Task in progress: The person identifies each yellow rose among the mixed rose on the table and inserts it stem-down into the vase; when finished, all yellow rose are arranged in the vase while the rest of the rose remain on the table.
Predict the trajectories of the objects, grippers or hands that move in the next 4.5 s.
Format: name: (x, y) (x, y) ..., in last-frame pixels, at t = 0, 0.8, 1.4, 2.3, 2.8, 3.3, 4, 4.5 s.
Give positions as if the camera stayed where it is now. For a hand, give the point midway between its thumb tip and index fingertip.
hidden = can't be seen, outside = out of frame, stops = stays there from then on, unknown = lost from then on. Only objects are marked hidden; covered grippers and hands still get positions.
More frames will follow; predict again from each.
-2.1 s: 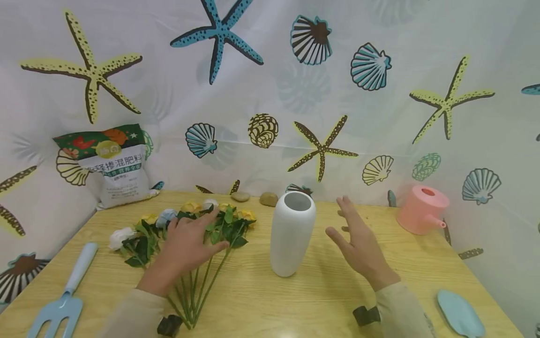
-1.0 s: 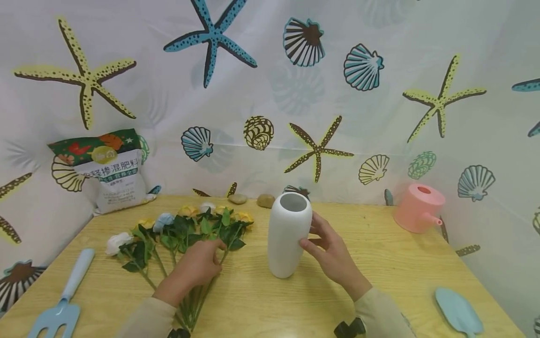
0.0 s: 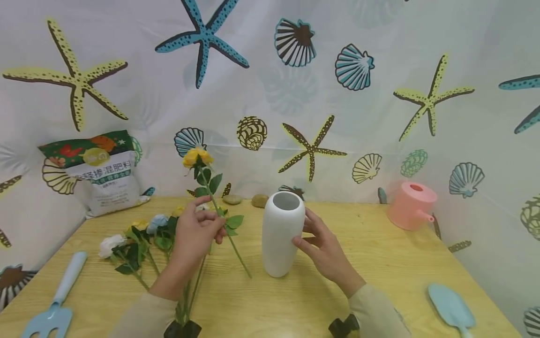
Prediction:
yellow rose: (197, 159) (183, 90) (253, 113) (278, 168) (278, 175) (284, 179) stops
left hand: (215, 203) (229, 148) (262, 171) (270, 192) (268, 199) (234, 206) (207, 240) (211, 238)

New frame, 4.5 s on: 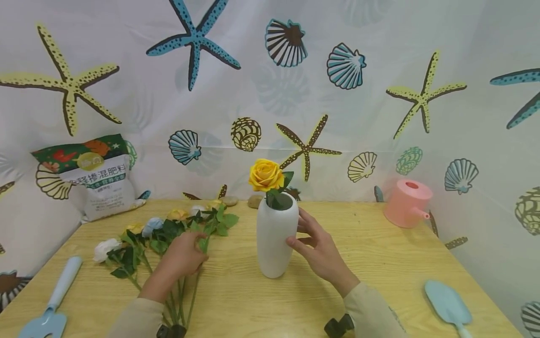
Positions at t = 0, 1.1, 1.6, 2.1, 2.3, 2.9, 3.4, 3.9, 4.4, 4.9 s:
yellow rose: (215, 205) (157, 71) (189, 80) (235, 97) (250, 107) (269, 162) (268, 169) stops
left hand: (206, 240) (210, 135) (229, 143) (252, 163) (257, 169) (260, 186) (251, 194) (198, 206) (176, 241) (178, 246)

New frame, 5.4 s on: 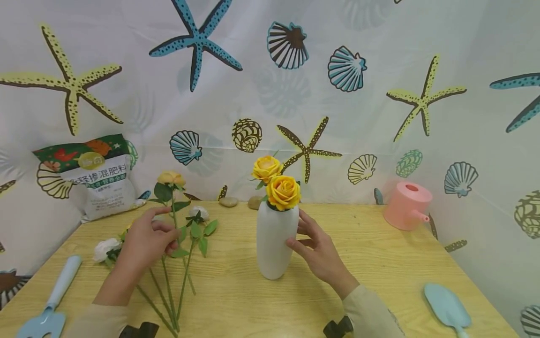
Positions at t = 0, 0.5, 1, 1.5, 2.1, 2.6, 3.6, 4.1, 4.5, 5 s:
yellow rose: (171, 180) (169, 98) (177, 68) (224, 107) (248, 130) (262, 137) (263, 136) (258, 143) stops
left hand: (177, 214) (202, 161) (223, 142) (246, 167) (256, 180) (262, 189) (260, 196) (211, 202) (155, 229) (151, 247)

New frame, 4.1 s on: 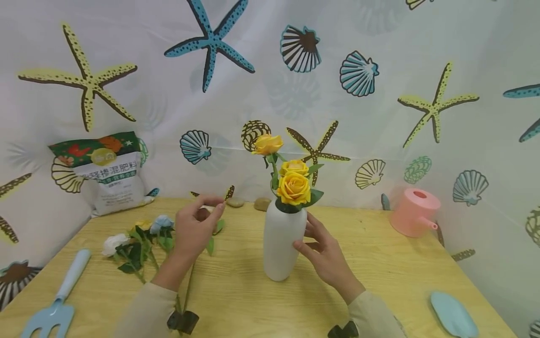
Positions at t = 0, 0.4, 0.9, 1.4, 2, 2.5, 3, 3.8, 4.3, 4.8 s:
yellow rose: (143, 225) (143, 225) (143, 225) (143, 225) (141, 221) (156, 170) (207, 97) (239, 89) (251, 127) (257, 153)
left hand: (221, 202) (164, 226) (159, 244) (167, 259) (162, 249) (174, 210) (227, 164) (259, 155) (265, 175) (268, 187)

